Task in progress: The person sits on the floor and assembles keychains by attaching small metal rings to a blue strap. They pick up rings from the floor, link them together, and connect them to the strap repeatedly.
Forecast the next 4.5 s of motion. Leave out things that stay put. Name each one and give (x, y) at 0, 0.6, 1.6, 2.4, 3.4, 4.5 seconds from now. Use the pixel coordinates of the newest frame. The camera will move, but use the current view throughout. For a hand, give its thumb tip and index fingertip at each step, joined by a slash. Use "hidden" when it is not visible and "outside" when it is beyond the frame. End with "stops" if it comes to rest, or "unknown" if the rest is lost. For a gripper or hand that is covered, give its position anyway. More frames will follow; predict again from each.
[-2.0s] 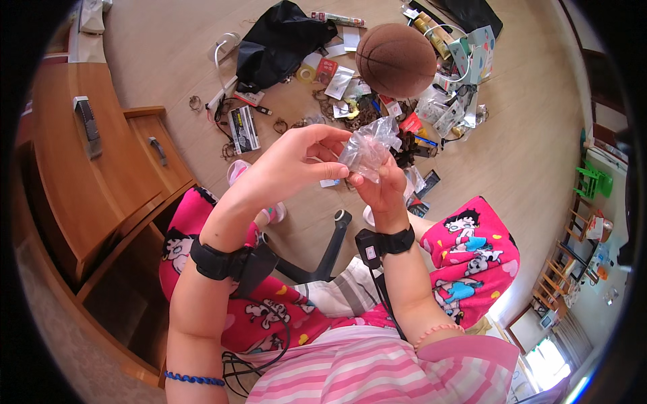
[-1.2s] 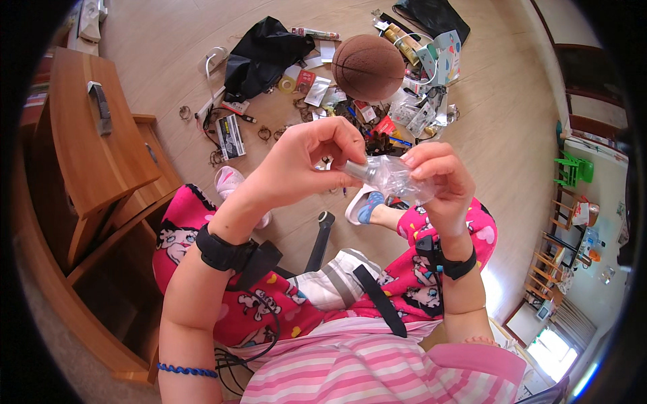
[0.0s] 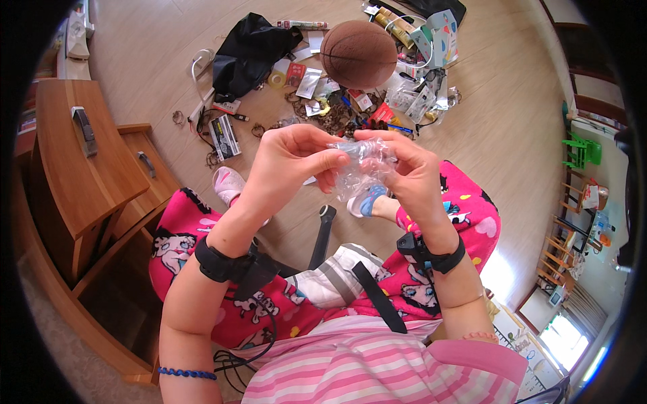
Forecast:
clear plastic bag with a small metal part: (361, 169) (324, 137) (344, 167) (347, 178) (338, 149) (347, 162)
left hand: (339, 152)/(341, 148) (267, 97)/(280, 102) (332, 170)/(345, 159) (350, 193)/(344, 151) (300, 137)/(297, 93) (346, 179)/(348, 150)
right hand: (367, 165)/(361, 149) (396, 150)/(393, 149) (386, 178)/(385, 158) (365, 186)/(365, 173) (379, 166)/(380, 144) (373, 162)/(373, 139)

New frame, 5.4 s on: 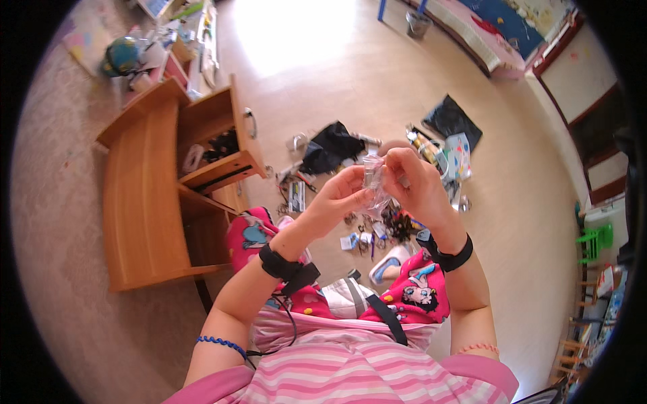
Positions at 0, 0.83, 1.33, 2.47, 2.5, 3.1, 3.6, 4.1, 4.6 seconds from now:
clear plastic bag with a small metal part: (373, 185) (316, 222) (302, 210) (127, 215) stops
dark brown ruffled hair accessory: (402, 221) (402, 221) (402, 221) (402, 221) (402, 221) (401, 227) (411, 232) (419, 161) (231, 131)
left hand: (369, 189)/(376, 171) (308, 229)/(310, 199) (280, 232)/(288, 224) (314, 231)/(320, 222) (338, 231)/(344, 222) (334, 207)/(335, 199) (338, 217)/(337, 208) (346, 227)/(342, 220) (343, 231)/(339, 224)
right hand: (385, 172)/(390, 162) (321, 196)/(325, 182) (333, 198)/(328, 190) (386, 244)/(392, 231) (383, 244)/(390, 230) (387, 244)/(391, 233) (397, 245)/(398, 243) (425, 165)/(427, 162) (254, 102)/(255, 103)

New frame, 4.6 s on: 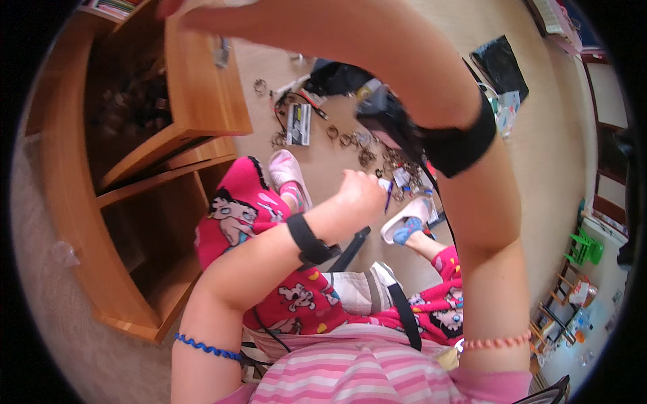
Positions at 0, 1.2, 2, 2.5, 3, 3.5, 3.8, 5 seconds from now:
bunch of brown beaded rings: hidden (402, 164) (428, 209) (444, 199) (437, 189) (431, 180) (425, 187) (441, 212)
left hand: (373, 210)/(367, 197) (364, 189)/(360, 174) (416, 205)/(413, 191) (413, 178)/(418, 184) (393, 157)/(400, 170) (395, 172)/(393, 169) (396, 175)/(387, 177) (417, 208)/(450, 192)
right hand: outside (404, 165)/(406, 156) (426, 205)/(425, 198) (459, 197)/(445, 183) (461, 190)/(451, 191) (443, 189)/(437, 187) (425, 196)/(420, 189) (419, 216)/(419, 206)

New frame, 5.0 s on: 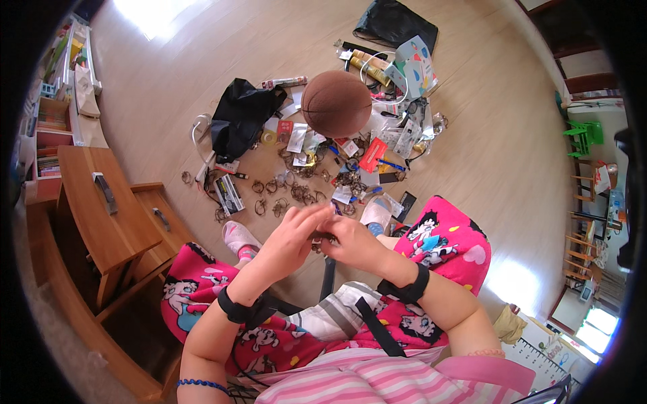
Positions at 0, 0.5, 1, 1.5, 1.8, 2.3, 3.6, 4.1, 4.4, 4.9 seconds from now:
bunch of brown beaded rings: (321, 237) (322, 232) (330, 235) (283, 201) (299, 191) hidden hidden hidden hidden hidden
left hand: (308, 239)/(328, 211) (323, 244)/(319, 234) (330, 251)/(330, 257) (284, 203)/(294, 215) (299, 190)/(311, 194) (204, 155)/(219, 175) unknown
right hand: (321, 243)/(319, 232) (326, 235)/(326, 219) (332, 238)/(325, 226) (323, 231)/(320, 213) (323, 224)/(322, 214) (415, 230)/(412, 223) outside unknown

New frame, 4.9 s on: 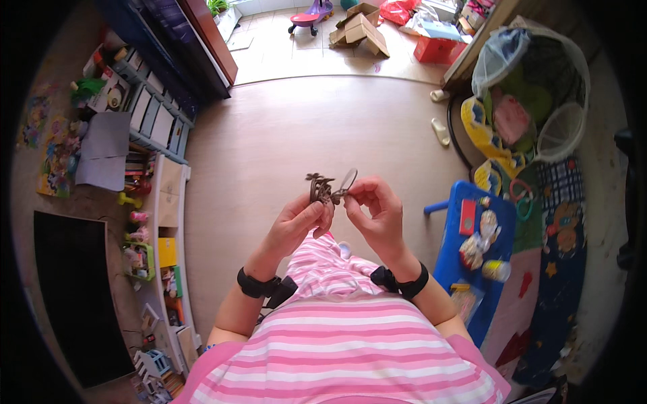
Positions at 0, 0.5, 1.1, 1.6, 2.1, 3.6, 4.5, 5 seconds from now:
bunch of brown beaded rings: (328, 189) (383, 31) outside outside outside (417, 3) outside outside
left hand: (319, 205)/(328, 216) (383, 30)/(390, 36) outside outside outside (417, 2)/(419, 5) outside outside
right hand: (346, 202)/(351, 190) (399, 39)/(401, 37) outside outside (433, 11)/(432, 13) (434, 2)/(434, 2) (427, 1)/(426, 3) (432, 14)/(432, 16)

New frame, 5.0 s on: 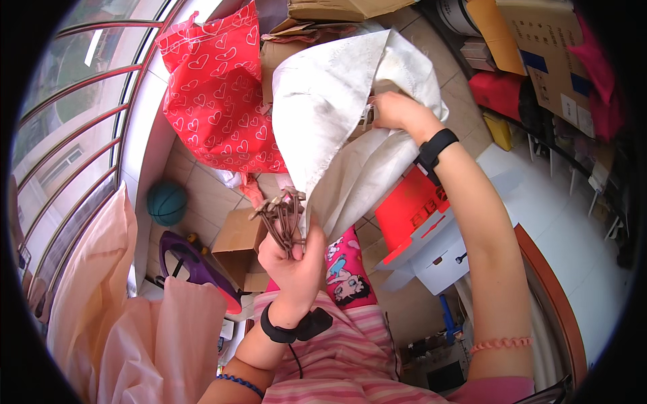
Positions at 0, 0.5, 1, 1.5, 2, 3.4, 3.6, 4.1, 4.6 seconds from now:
bunch of brown beaded rings: (282, 217) (339, 106) (336, 130) (354, 137) (332, 122) (319, 127) (318, 135) (317, 140) (318, 132)
white woven sack: (344, 121) (342, 119) (346, 121) (355, 127) (352, 129) (365, 125) (366, 126) (362, 130) (358, 127)
blue strap: hidden hidden hidden hidden hidden hidden hidden (342, 148) (376, 131)
left hand: (310, 222)/(303, 236) (349, 115)/(334, 120) (338, 145)/(338, 143) (349, 151)/(352, 147) (332, 141)/(332, 135) (336, 139)/(323, 137) (335, 147)/(321, 145) (333, 150)/(323, 151) (335, 142)/(324, 145)
right hand: (378, 125)/(372, 109) (361, 134)/(359, 129) (367, 175)/(364, 173) (349, 159)/(353, 158) (370, 132)/(371, 126) (362, 124)/(364, 120) (355, 144)/(353, 135) (350, 149)/(345, 144) (387, 126)/(384, 134)

